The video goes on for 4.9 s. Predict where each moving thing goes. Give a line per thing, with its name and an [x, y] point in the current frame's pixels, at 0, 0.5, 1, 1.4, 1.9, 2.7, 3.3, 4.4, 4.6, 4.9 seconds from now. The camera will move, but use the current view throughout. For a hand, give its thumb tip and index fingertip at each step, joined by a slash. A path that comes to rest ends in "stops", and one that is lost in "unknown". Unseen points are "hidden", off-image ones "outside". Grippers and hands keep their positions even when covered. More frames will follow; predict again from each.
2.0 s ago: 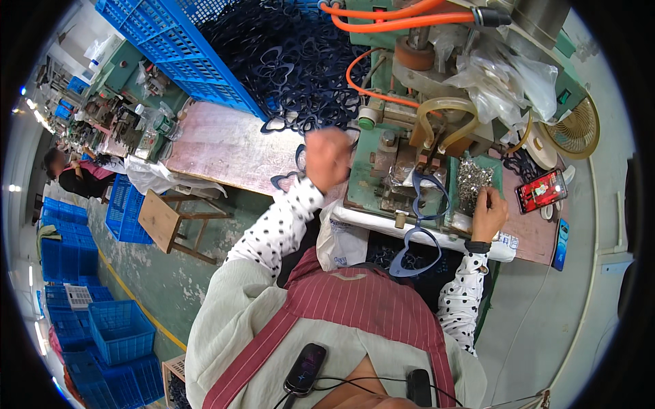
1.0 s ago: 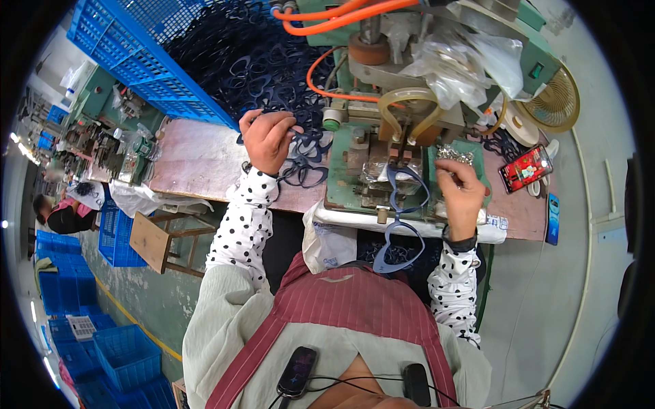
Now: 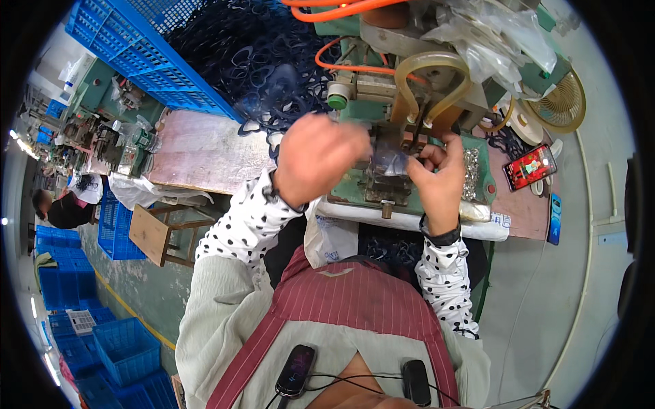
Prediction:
tangled pair of navy heart-shaped glasses frames: [379, 153] [362, 120] [231, 134] [252, 104] [354, 189] [407, 207] [405, 204] [400, 207] stops
left hand: [352, 152]/[362, 141] [358, 121]/[360, 112] [228, 129]/[234, 128] [241, 102]/[252, 113] [353, 204]/[354, 209] [405, 234]/[411, 221] [406, 232]/[411, 213] [414, 216]/[419, 202] [400, 208]/[403, 202] [386, 198]/[395, 184]
right hand: [405, 155]/[430, 135] [406, 156]/[431, 132] [407, 156]/[429, 134] [440, 159]/[454, 147] [456, 167]/[465, 158] [468, 168]/[472, 164] [484, 171]/[489, 167] [474, 173]/[476, 168] [468, 172]/[469, 169] [437, 167]/[441, 158]

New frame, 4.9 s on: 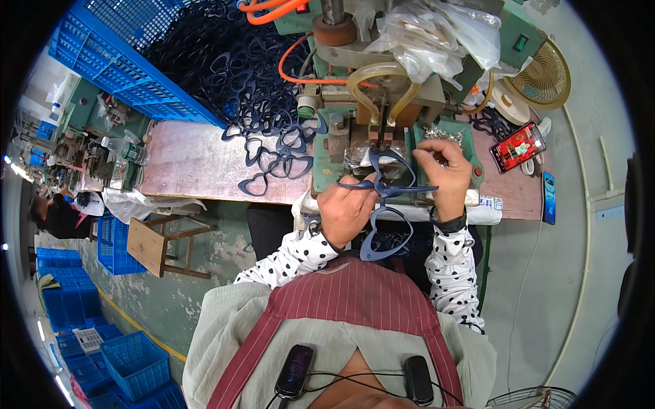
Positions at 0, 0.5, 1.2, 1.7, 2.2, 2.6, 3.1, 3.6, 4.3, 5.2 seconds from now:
tangled pair of navy heart-shaped glasses frames: [386, 199] [381, 196] [322, 123] [322, 121] [387, 206] [385, 203] [388, 195] [393, 203] [393, 203] hidden
left hand: [369, 190]/[377, 175] [374, 191]/[368, 184] [310, 96]/[318, 102] [311, 87]/[318, 100] [384, 199]/[394, 204] [375, 200]/[398, 200] [380, 193]/[398, 203] outside outside [277, 117]/[277, 127]
right hand: [418, 154]/[421, 145] [383, 151]/[397, 131] [377, 142]/[405, 119] [382, 142]/[411, 123] [439, 138]/[455, 125] [462, 153]/[471, 148] [446, 164]/[451, 160] [462, 158]/[464, 154] [418, 155]/[416, 142] [385, 145]/[409, 118]

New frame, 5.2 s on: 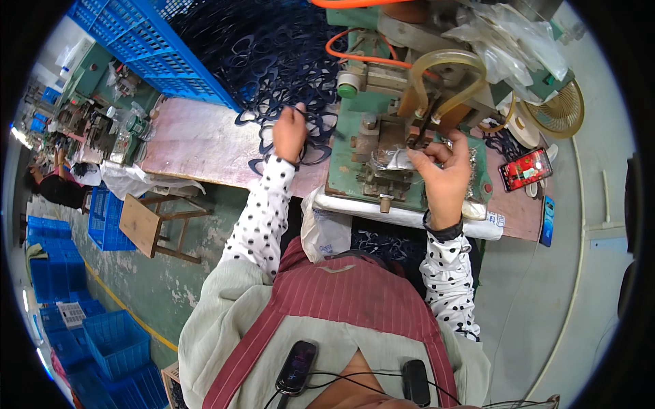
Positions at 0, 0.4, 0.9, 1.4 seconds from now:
navy heart-shaped glasses frame: [304, 121] [354, 107] [409, 208] [410, 208]
left hand: [298, 107]/[296, 117] [348, 89]/[329, 59] [409, 224]/[423, 208] [410, 224]/[425, 205]
right hand: [411, 152]/[436, 130] [409, 150]/[435, 130] [453, 156]/[467, 144] [455, 179]/[463, 171]

